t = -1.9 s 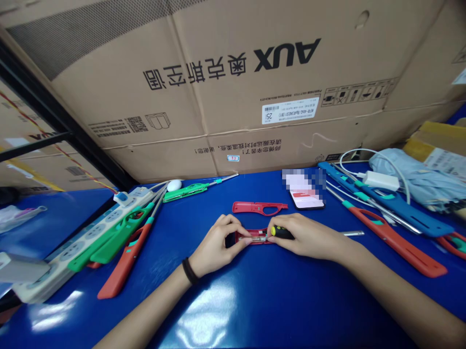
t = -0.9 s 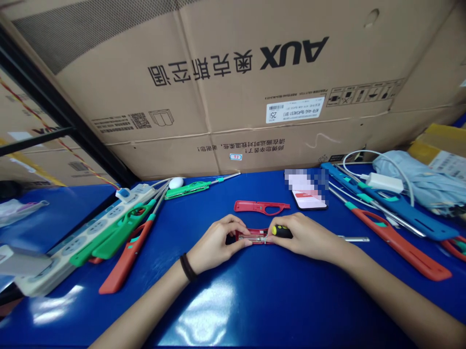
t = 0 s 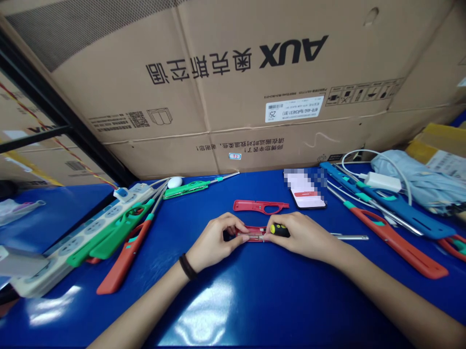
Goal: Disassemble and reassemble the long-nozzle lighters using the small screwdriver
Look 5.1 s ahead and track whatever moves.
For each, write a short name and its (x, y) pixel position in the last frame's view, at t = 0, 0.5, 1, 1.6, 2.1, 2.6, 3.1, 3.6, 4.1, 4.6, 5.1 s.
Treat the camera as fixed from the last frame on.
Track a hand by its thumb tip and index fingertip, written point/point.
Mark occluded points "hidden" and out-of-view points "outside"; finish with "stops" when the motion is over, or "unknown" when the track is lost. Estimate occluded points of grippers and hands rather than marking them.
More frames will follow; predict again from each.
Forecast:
black and yellow screwdriver: (280, 230) (315, 202) (335, 207) (316, 210) (312, 228) (306, 236) (302, 237) (298, 238) (301, 237) (300, 237) (297, 235)
crimson lighter casing half: (259, 206) (259, 206) (259, 206) (265, 205) (266, 224) (266, 230) (262, 231) stops
left hand: (249, 237)/(249, 235) (246, 237)/(246, 240) (215, 201)/(215, 203) (252, 209)/(260, 203) (256, 220)/(260, 217) (258, 223)/(262, 222) (248, 258)/(256, 222) (244, 251)/(252, 222) (244, 243)/(248, 228) (244, 242)/(248, 229) (248, 243)/(250, 227)
right hand: (267, 235)/(269, 236) (292, 206)/(297, 206) (311, 209)/(314, 209) (299, 209)/(299, 211) (295, 231)/(286, 223) (293, 244)/(290, 238) (292, 242)/(288, 239) (289, 243)/(282, 240) (288, 243)/(284, 240) (288, 241)/(283, 244) (286, 237)/(281, 238)

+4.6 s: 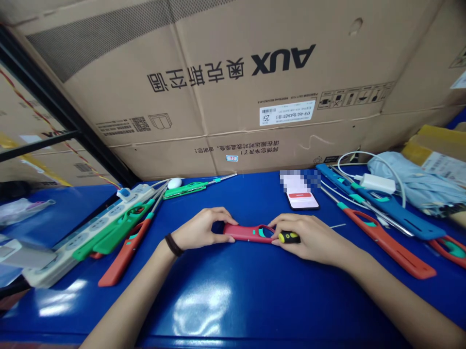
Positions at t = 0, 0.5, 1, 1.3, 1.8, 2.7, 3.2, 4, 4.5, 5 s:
black and yellow screwdriver: (291, 237) (289, 235) (311, 222) (306, 224) (297, 237) (303, 230) (298, 233) (296, 247) (296, 242) (308, 227)
crimson long-nozzle lighter: (256, 236) (255, 235) (263, 231) (259, 229) (257, 237) (244, 236) (244, 238) (247, 247) (250, 242) (262, 227)
crimson lighter casing half: (252, 232) (252, 231) (261, 229) (257, 229) (254, 236) (240, 236) (241, 238) (244, 246) (247, 241) (257, 225)
left hand: (236, 241)/(241, 228) (241, 242)/(244, 227) (250, 236)/(248, 228) (250, 239)/(248, 234) (251, 245)/(251, 244) (242, 232)/(244, 237) (243, 234)/(246, 237) (247, 243)/(251, 242) (248, 237)/(249, 239) (220, 224)/(216, 219)
right hand: (279, 240)/(274, 243) (278, 237)/(273, 237) (292, 235)/(283, 216) (290, 233)/(283, 220) (281, 237)/(279, 238) (290, 229)/(282, 226) (281, 233)/(282, 229) (277, 246)/(281, 247) (281, 245)/(282, 247) (290, 231)/(292, 232)

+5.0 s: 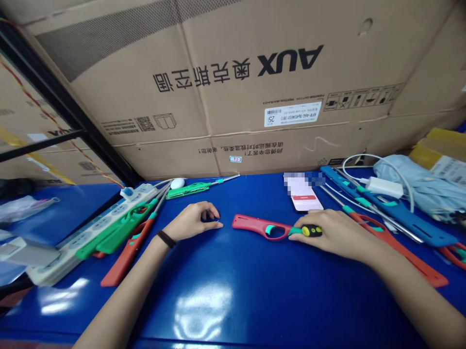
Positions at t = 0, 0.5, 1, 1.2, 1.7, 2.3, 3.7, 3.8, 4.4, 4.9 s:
black and yellow screwdriver: (313, 231) (309, 233) (308, 235) (307, 235) (307, 236) (311, 225) (246, 208) (247, 208) (237, 218) (241, 222)
crimson long-nozzle lighter: (265, 229) (261, 234) (261, 235) (262, 235) (261, 235) (265, 239) (269, 248) (269, 248) (262, 247) (257, 247)
crimson lighter casing half: (261, 227) (257, 234) (257, 233) (257, 233) (257, 234) (260, 237) (266, 247) (266, 247) (259, 246) (254, 246)
left hand: (223, 226)/(218, 220) (221, 223)/(218, 225) (222, 222)/(224, 224) (228, 226)/(229, 228) (229, 228)/(229, 230) (237, 244)/(239, 228) (250, 260)/(246, 240) (250, 260)/(247, 240) (250, 260)/(252, 235) (249, 258)/(248, 239)
right hand: (294, 235)/(296, 235) (292, 244)/(288, 234) (290, 243)/(287, 235) (290, 243)/(286, 235) (291, 243)/(286, 236) (293, 231)/(288, 224) (247, 197)/(234, 181) (247, 199)/(234, 182) (231, 212)/(226, 205) (250, 207)/(232, 207)

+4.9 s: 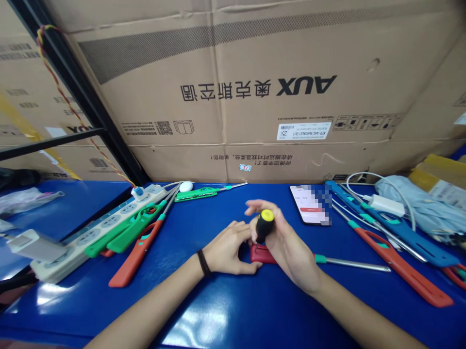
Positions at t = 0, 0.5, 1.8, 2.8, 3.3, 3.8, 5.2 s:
black and yellow screwdriver: (264, 228) (252, 229) (264, 231) (271, 219) (276, 220) (259, 224) (255, 227)
crimson long-nozzle lighter: (267, 255) (264, 257) (266, 257) (272, 254) (271, 254) (269, 254) (277, 249)
crimson lighter casing half: (265, 254) (261, 256) (264, 256) (270, 253) (269, 253) (266, 254) (276, 249)
right hand: (273, 214)/(254, 213) (256, 231)/(254, 221) (259, 233)/(260, 219) (284, 206)/(257, 209) (288, 207)/(265, 211) (265, 211)/(244, 221) (245, 239)/(247, 233)

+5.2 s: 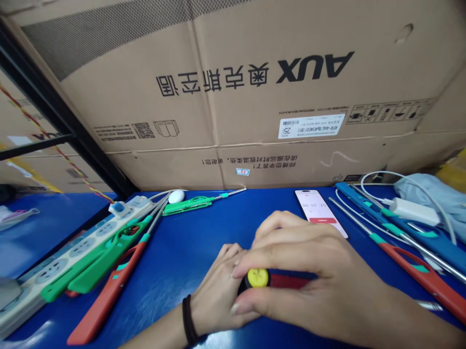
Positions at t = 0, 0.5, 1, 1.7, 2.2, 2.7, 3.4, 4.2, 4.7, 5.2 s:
black and yellow screwdriver: (256, 279) (284, 310) (259, 278) (427, 207) (449, 218) (418, 219) (350, 239) (350, 241) (396, 232) (441, 253)
crimson long-nozzle lighter: (285, 281) hidden hidden (289, 293) (277, 290) (208, 315) (123, 292) stops
crimson lighter casing half: (284, 281) hidden hidden (284, 290) (273, 289) (204, 315) (117, 298) stops
green lighter body: (189, 205) (189, 205) (189, 205) (189, 205) (189, 205) (189, 205) (189, 205) (234, 215) (279, 259) (296, 251)
green lighter casing half: hidden hidden hidden hidden hidden hidden hidden (228, 208) (267, 248) (303, 259)
right hand: (240, 306)/(243, 294) (256, 275)/(289, 307) (237, 278)/(267, 275) outside/(445, 201) outside outside/(422, 207) (364, 207)/(346, 220) (366, 209)/(346, 220) (418, 196)/(389, 208) (461, 192)/(425, 222)

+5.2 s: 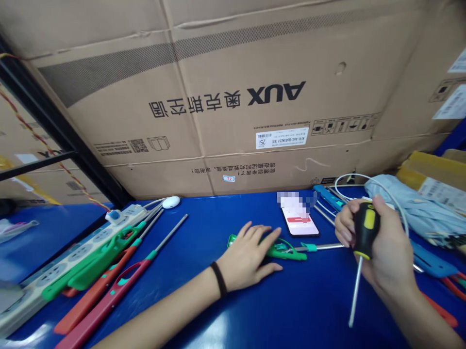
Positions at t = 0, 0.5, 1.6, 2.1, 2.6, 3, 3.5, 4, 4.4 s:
black and yellow screwdriver: (365, 238) (301, 251) (298, 255) (299, 255) (296, 264) (296, 261) (301, 248) stops
green lighter body: (269, 246) (263, 244) (257, 250) (255, 258) (259, 277) (263, 280) (261, 276) stops
green lighter casing half: (277, 254) (264, 252) (278, 308) stops
teal lighter trigger: hidden hidden (277, 251) (275, 254) (271, 264) (269, 259) (272, 242) (277, 244) (272, 248)
black igniter with white wires: hidden hidden hidden hidden hidden (256, 280) (255, 260) (248, 247) (249, 249)
left hand: (283, 270)/(282, 231) (245, 263)/(247, 241) (241, 257)/(242, 251) (243, 260)/(246, 249) (254, 273)/(254, 262) (257, 278)/(258, 277) (251, 259)/(252, 259) (243, 247)/(249, 243) (242, 247)/(246, 239)
right hand: (373, 190)/(356, 214) (285, 260)/(280, 236) (285, 257)/(281, 250) (282, 258)/(287, 261) (279, 266)/(283, 271) (277, 261)/(281, 266) (284, 245)/(283, 249) (287, 245)/(286, 247) (279, 251)/(284, 255)

